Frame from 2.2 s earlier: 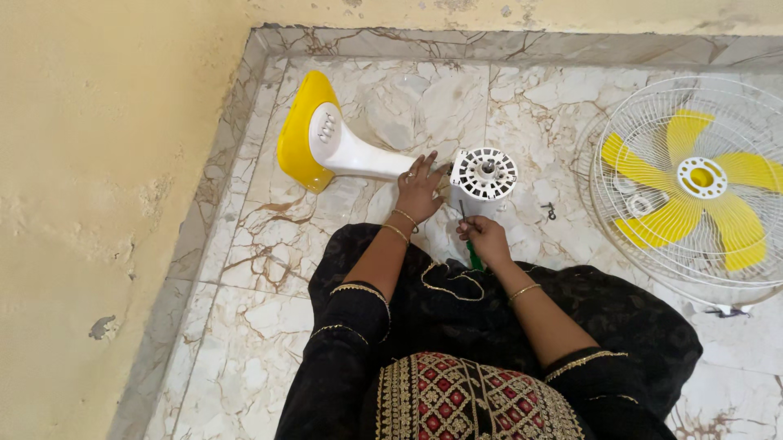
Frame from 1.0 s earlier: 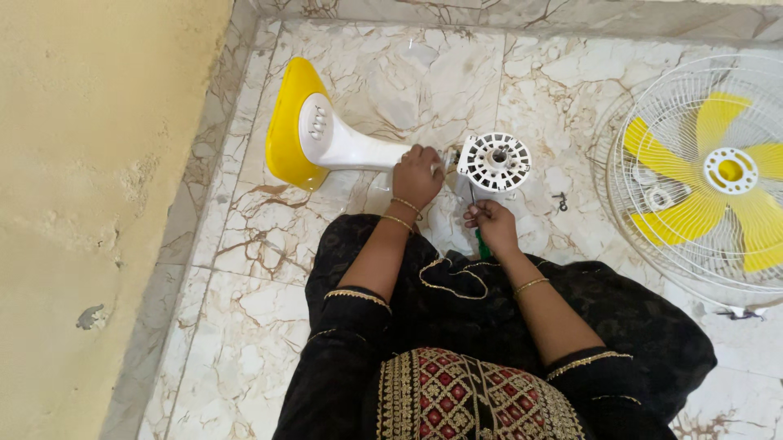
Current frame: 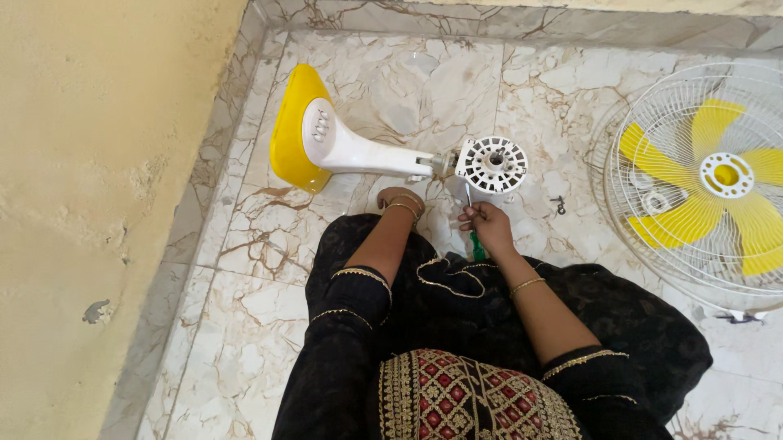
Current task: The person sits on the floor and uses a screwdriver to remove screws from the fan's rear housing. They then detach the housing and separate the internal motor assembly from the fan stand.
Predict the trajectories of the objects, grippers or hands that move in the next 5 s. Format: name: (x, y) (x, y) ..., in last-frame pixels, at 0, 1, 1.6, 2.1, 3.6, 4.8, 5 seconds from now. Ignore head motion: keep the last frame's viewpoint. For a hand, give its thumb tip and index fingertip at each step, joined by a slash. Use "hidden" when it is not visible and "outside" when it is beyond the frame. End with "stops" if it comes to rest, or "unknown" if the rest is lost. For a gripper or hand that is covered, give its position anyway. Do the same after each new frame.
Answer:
yellow and white fan stand with motor: (357, 153) (357, 153) (351, 176) (356, 195) (349, 181) (347, 190) (348, 191)
green-handled screwdriver: (473, 229) (475, 228) (479, 224) (474, 218) (522, 223) (523, 230) (534, 238)
white cylindrical motor housing: (489, 183) (489, 183) (483, 186) (485, 179) (475, 182) (469, 226) (471, 230)
round white vented motor cover: (493, 165) (493, 165) (489, 165) (492, 158) (485, 154) (479, 183) (480, 188)
left hand: (414, 212)/(406, 210) (447, 190)/(447, 154) (437, 193)/(428, 172) (447, 195)/(438, 171) (468, 189)/(454, 128) (470, 202)/(452, 208) (470, 203)/(452, 208)
right hand: (468, 210)/(465, 211) (470, 210)/(466, 210) (475, 207)/(473, 206) (469, 202)/(467, 201) (505, 197)/(497, 209) (495, 191)/(499, 192) (502, 204)/(509, 207)

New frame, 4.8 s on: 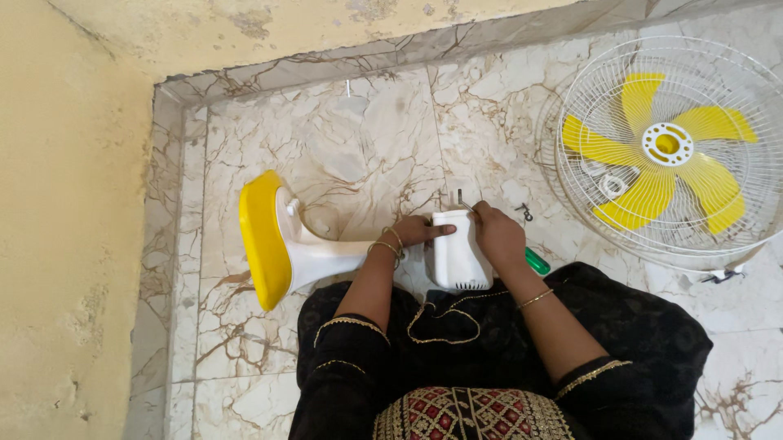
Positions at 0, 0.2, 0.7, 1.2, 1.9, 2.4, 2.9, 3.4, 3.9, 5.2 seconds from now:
green-handled screwdriver: (515, 246) (528, 250) (520, 253) (481, 213) (501, 176) (525, 227) (525, 255) (511, 260) (507, 219) (470, 232)
white cylindrical motor housing: (460, 251) (463, 251) (465, 242) (457, 242) (462, 232) (469, 246) (462, 249) (456, 240) (456, 235) (451, 227)
round white vented motor cover: (458, 211) (459, 213) (465, 205) (441, 200) (440, 198) (461, 204) (461, 210) (445, 199) stops
left hand: (454, 230)/(437, 235) (455, 230)/(438, 235) (464, 227)/(440, 231) (449, 211)/(430, 225) (441, 211)/(430, 218) (446, 212)/(429, 227) (443, 220)/(416, 209) (496, 279)/(473, 225) (497, 271)/(477, 224) (488, 257)/(475, 230)
right hand: (475, 214)/(480, 214) (486, 224)/(494, 225) (488, 228)/(487, 223) (456, 205)/(458, 200) (460, 194)/(464, 191) (479, 213)/(483, 211) (491, 230)/(494, 220) (479, 225)/(483, 223) (474, 209)/(473, 203) (438, 228)/(440, 215)

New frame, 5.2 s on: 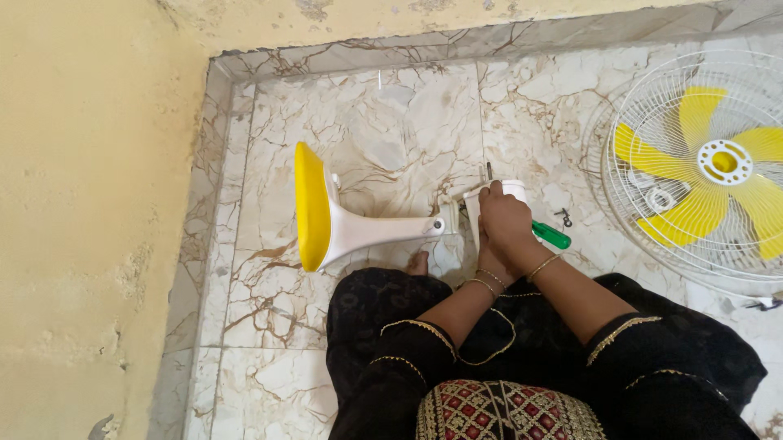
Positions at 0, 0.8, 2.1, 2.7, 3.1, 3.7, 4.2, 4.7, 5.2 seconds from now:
yellow and white fan stand with motor: (379, 230) (379, 230) (371, 234) (373, 252) (369, 265) (377, 221) (380, 209) (384, 213) (386, 211)
green-handled screwdriver: (524, 221) (577, 204) (600, 237) stops
white cylindrical motor housing: (495, 218) (500, 217) (507, 224) (512, 223) (510, 238) (509, 246) (508, 250) (513, 252) (518, 253)
round white vented motor cover: (489, 186) (489, 186) (497, 181) (502, 176) (501, 200) (510, 220) (508, 226) (512, 230) (513, 232)
left hand: (535, 250)/(523, 221) (540, 254)/(523, 209) (482, 186)/(458, 190) (501, 197)/(480, 190) (504, 226)/(478, 211) (497, 248)/(490, 212) (505, 239)/(488, 210) (514, 242)/(495, 212) (516, 284)/(501, 209)
right hand: (487, 215)/(492, 202) (563, 188)/(570, 188) (530, 185)/(515, 196) (533, 189)/(531, 165) (553, 197)/(529, 178) (565, 187)/(530, 202) (553, 183)/(527, 205) (545, 180)/(528, 208) (535, 183)/(522, 203)

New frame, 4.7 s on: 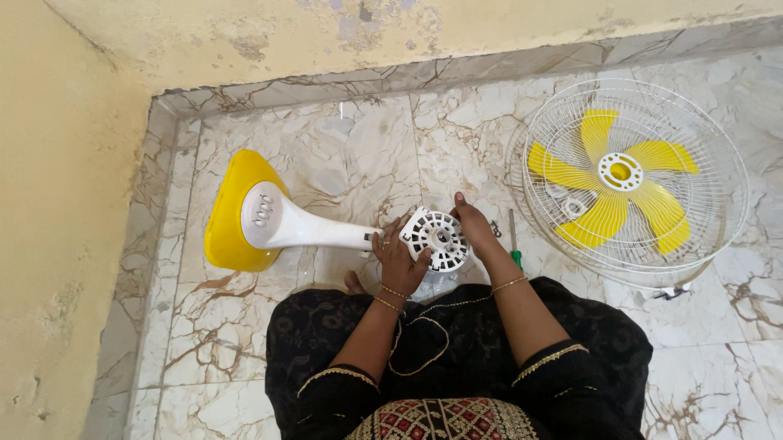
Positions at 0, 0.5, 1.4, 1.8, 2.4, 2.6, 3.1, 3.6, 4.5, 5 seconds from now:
white cylindrical motor housing: (437, 260) (440, 261) (437, 268) (436, 268) (440, 257) (440, 255) (439, 265) (440, 257) (450, 247) (447, 244)
round white vented motor cover: (436, 241) (438, 242) (439, 251) (441, 252) (443, 244) (443, 242) (443, 247) (448, 237) (577, 201) (573, 201)
left hand: (432, 249)/(415, 223) (441, 289)/(422, 222) (442, 290)/(425, 230) (444, 290)/(423, 227) (446, 282)/(425, 225) (448, 279)/(426, 224) (442, 270)/(427, 225) (447, 277)/(432, 229) (457, 283)/(432, 220) (368, 214)/(363, 209)
right hand: (460, 194)/(450, 221) (449, 197)/(443, 216) (432, 211)/(447, 226) (433, 215)/(448, 226) (458, 198)/(459, 213) (458, 192)/(457, 202) (451, 199)/(452, 221) (465, 185)/(453, 207) (579, 196)/(584, 189) (476, 224)/(495, 202)

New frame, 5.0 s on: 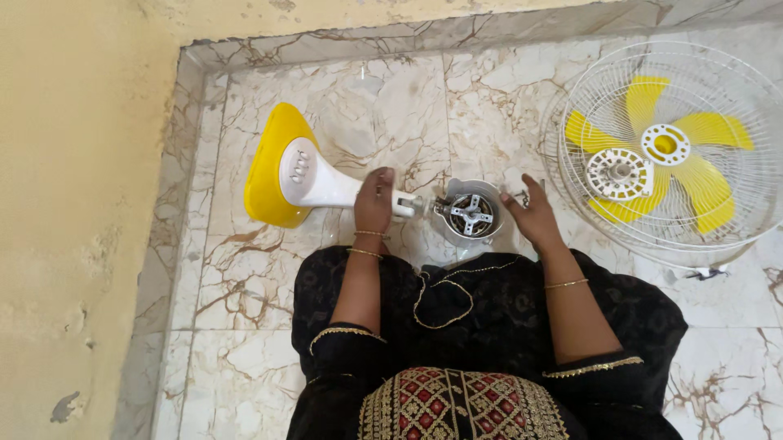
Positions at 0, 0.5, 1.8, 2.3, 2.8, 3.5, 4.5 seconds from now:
yellow and white fan stand with motor: (343, 189) (331, 190) (308, 183) (324, 155) (304, 168) (291, 184) (293, 196)
white cylindrical motor housing: (470, 214) (460, 212) (436, 212) (439, 217) (435, 214) (442, 198) (440, 189)
left hand: (390, 177)/(384, 172) (361, 204)/(385, 221) (378, 191)/(405, 191) (406, 188)/(414, 186) (387, 188)/(402, 183) (363, 191)/(391, 179) (361, 189)/(393, 169)
right hand: (504, 196)/(526, 174) (476, 200)/(486, 185) (451, 233)/(456, 187) (456, 215)/(455, 189) (447, 222)/(449, 189) (474, 187)/(459, 198) (490, 179)/(443, 192)

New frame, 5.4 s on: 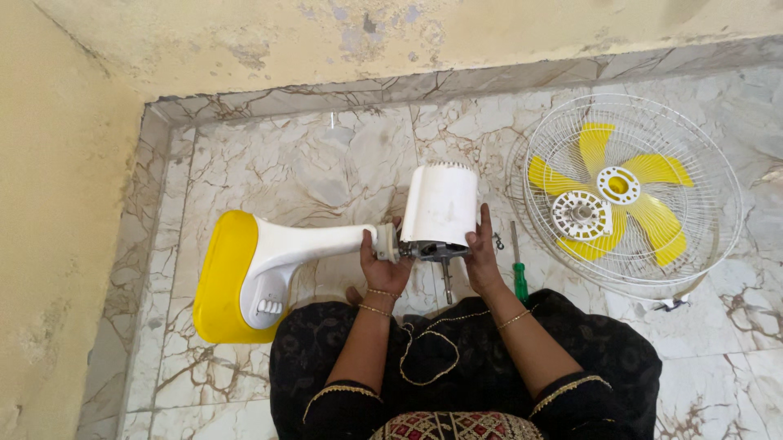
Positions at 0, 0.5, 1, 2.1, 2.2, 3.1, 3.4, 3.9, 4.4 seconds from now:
yellow and white fan stand with motor: (306, 243) (307, 253) (304, 255) (319, 237) (318, 238) (319, 238) (319, 241) (326, 233) (322, 255)
white cylindrical motor housing: (440, 208) (436, 205) (437, 214) (457, 221) (454, 221) (455, 226) (453, 228) (543, 201) (628, 209)
left hand: (364, 233)/(396, 222) (362, 235)/(394, 223) (365, 239)/(398, 229) (374, 236)/(406, 229) (370, 236)/(403, 229) (378, 238)/(406, 233) (375, 238)/(402, 234) (383, 240)/(414, 238) (374, 242)/(402, 236)
right hand: (470, 234)/(483, 207) (468, 233)/(478, 207) (492, 217)/(474, 208) (486, 221)/(503, 195) (484, 223)/(495, 189) (495, 210)/(490, 197) (477, 216)/(486, 199) (567, 202)/(593, 209) (667, 221)/(656, 239)

